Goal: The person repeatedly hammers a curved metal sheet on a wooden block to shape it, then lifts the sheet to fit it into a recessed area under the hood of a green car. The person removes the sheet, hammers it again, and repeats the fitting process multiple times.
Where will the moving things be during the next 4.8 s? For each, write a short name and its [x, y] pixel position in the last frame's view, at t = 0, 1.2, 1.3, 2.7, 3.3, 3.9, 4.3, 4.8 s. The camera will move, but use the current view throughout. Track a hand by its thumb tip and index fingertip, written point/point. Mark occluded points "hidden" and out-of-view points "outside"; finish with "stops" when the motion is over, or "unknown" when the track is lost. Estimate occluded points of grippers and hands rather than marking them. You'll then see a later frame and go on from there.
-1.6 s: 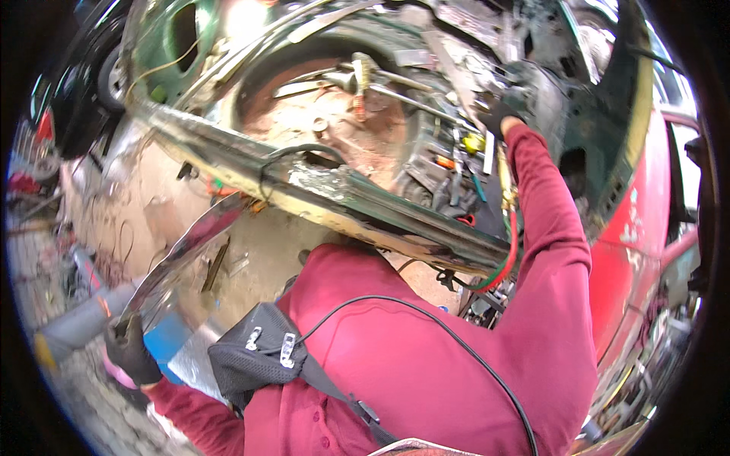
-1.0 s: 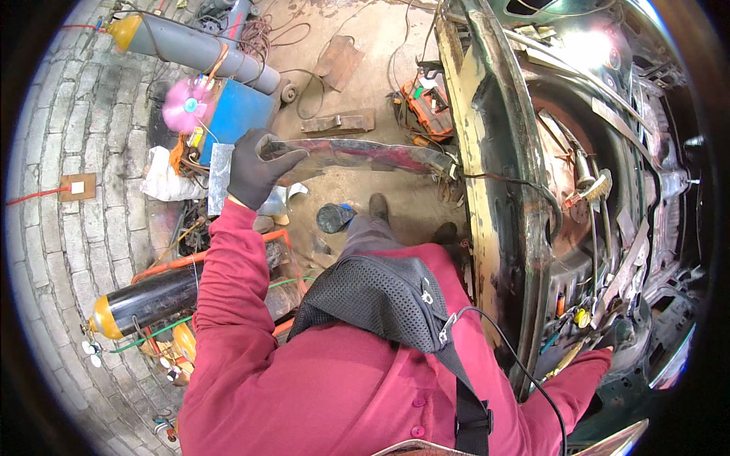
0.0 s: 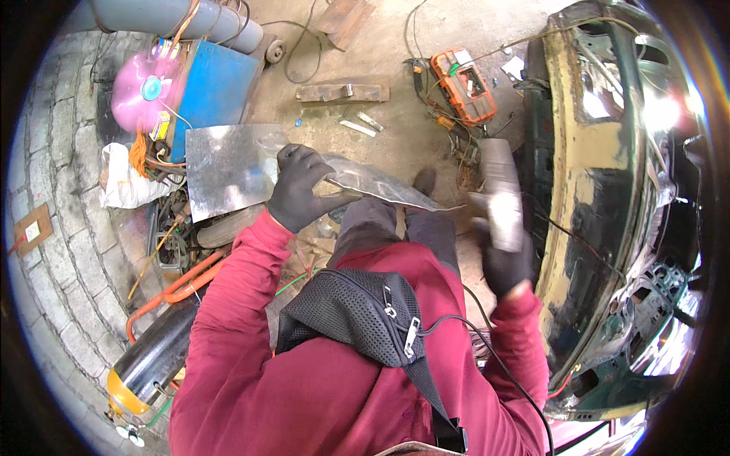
curved ribbed shiny metal sheet: [371, 182] [320, 109] [319, 107] [325, 94] [326, 93] [329, 93] stops
hammer with metal handle: [502, 205] [372, 112] [371, 113] [367, 94] [377, 86] [368, 94] [373, 95] [368, 92]
left hand: [349, 199]/[333, 174] [303, 120]/[306, 135] [300, 114]/[312, 118] [314, 94]/[311, 110] [313, 93]/[312, 108] [317, 95]/[316, 110] stops
right hand: [483, 226]/[481, 208] [360, 113]/[359, 118] [356, 111]/[355, 116] [363, 100]/[362, 107] [366, 96]/[366, 97] [365, 101]/[367, 107] [369, 101]/[370, 110] [365, 98]/[371, 104]

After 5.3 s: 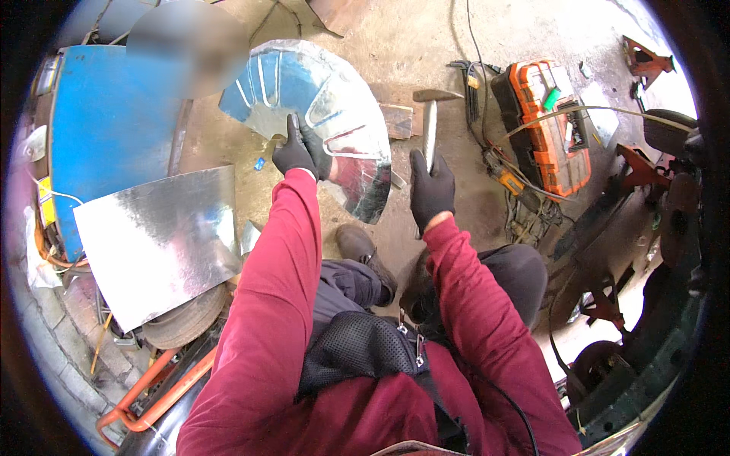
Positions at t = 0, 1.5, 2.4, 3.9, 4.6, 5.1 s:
curved ribbed shiny metal sheet: [319, 112] hidden hidden [665, 355] [665, 357] [660, 353]

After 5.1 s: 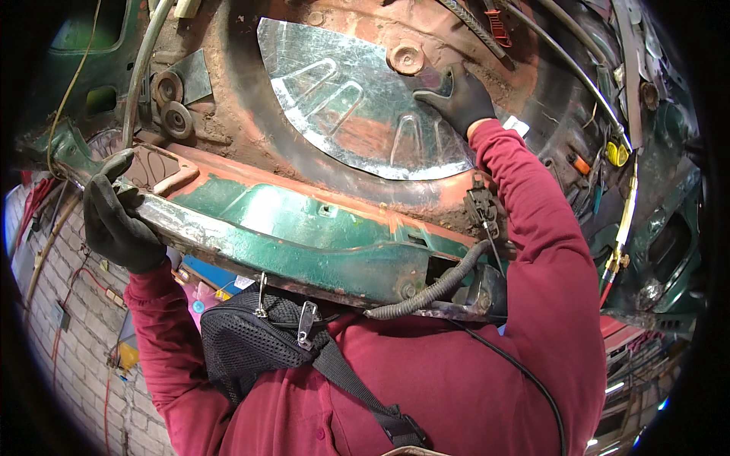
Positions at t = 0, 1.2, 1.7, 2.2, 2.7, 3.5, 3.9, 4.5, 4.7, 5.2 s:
left hand: [99, 191]/[108, 160] [91, 186]/[115, 156] [109, 191]/[94, 165] [108, 197]/[99, 164] [95, 190]/[107, 158] [98, 190]/[103, 161] [119, 182]/[94, 163] [104, 182]/[107, 156] [108, 186]/[108, 156] [99, 187]/[116, 160]
right hand: [421, 94]/[445, 70] [434, 72]/[457, 83] [425, 77]/[448, 87] [427, 93]/[452, 81] [425, 99]/[450, 81] [422, 94]/[445, 78] [423, 92]/[443, 73] [425, 94]/[448, 76] stops

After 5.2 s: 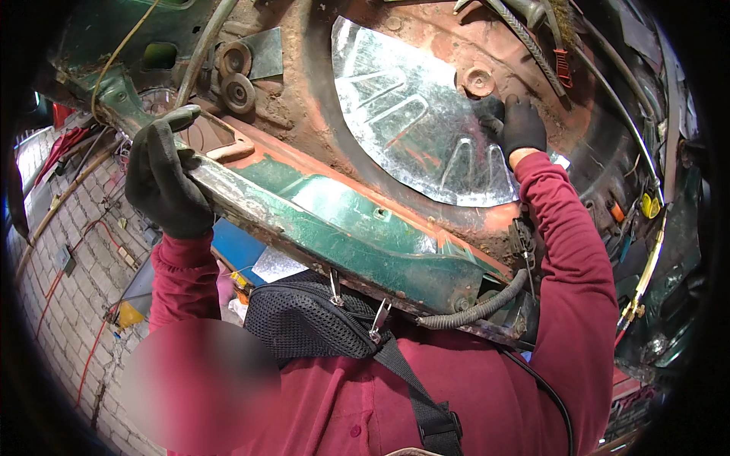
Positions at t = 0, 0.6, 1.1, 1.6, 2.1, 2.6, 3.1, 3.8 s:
curved ribbed shiny metal sheet: [416, 123] [413, 121] [418, 120] [416, 122] [423, 117] [422, 111] [424, 112] [452, 63]
left hand: [151, 138]/[175, 115] [148, 142]/[171, 112] [145, 138]/[176, 115] [154, 136]/[171, 111] [171, 119]/[185, 104] [181, 118]/[186, 105] [185, 119]/[185, 104] [181, 109]/[184, 104]
right hand: [484, 118]/[508, 106] [482, 117]/[505, 105] [486, 116]/[510, 109] [489, 114]/[513, 109] [490, 111]/[513, 107] [484, 105]/[509, 109] [488, 105]/[513, 108] [572, 90]/[583, 113]

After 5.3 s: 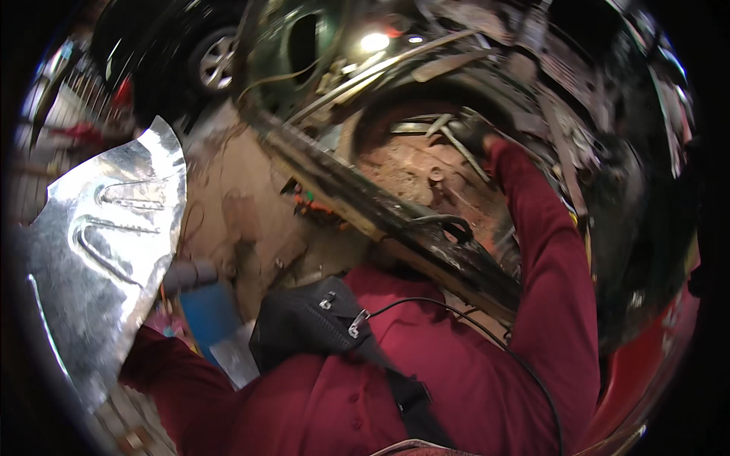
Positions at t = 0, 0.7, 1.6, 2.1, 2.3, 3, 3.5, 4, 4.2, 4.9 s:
curved ribbed shiny metal sheet: [100, 256] [188, 316] [216, 331] [217, 306] [220, 305] [273, 280] [285, 277] stops
hammer with metal handle: [456, 144] [475, 130] hidden hidden [412, 247] [292, 259] [294, 257] [295, 257] [297, 249] [294, 256]
left hand: [43, 263]/[43, 246] [135, 340]/[136, 329] [171, 328]/[173, 323] [183, 300]/[193, 299] [192, 297]/[202, 297] [252, 270]/[261, 274] [264, 265]/[272, 270] [268, 272]/[274, 278] [267, 269]/[272, 276] [270, 267]/[268, 277]
right hand: [450, 135]/[450, 126] [484, 162]/[496, 152] [524, 120]/[528, 128] [576, 202]/[587, 163] [382, 236]/[402, 203] [290, 270]/[292, 266] [290, 266]/[292, 267] [290, 266]/[292, 267] [298, 257]/[302, 253] [294, 260]/[299, 265]

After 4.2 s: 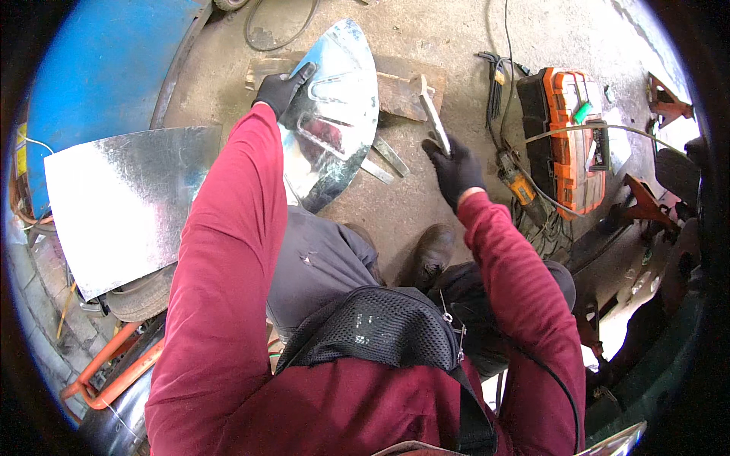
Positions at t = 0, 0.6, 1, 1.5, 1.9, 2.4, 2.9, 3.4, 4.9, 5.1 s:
curved ribbed shiny metal sheet: [328, 117] [327, 118] [321, 117] [324, 115] [322, 115] [324, 102] [325, 103] [324, 108] [316, 99] [319, 98]
hammer with metal handle: [436, 123] [413, 122] [414, 110] [414, 118] [415, 121] [415, 118] [403, 128] [410, 121] [405, 127] [395, 127]
left hand: [311, 69]/[299, 86] [322, 73]/[287, 79] [317, 72]/[284, 76] [322, 75]/[290, 82] [317, 68]/[286, 76] [310, 49]/[283, 63] [312, 50]/[285, 65] [315, 61]/[289, 72] [293, 39]/[272, 58] [297, 41]/[277, 57]
right hand: [425, 143]/[432, 138] [412, 138]/[398, 151] [409, 123]/[399, 135] [403, 129]/[398, 143] [408, 133]/[398, 150] [406, 134]/[393, 150] [399, 139]/[391, 152] [406, 134]/[394, 152] [398, 141]/[391, 159] [390, 141]/[385, 159]

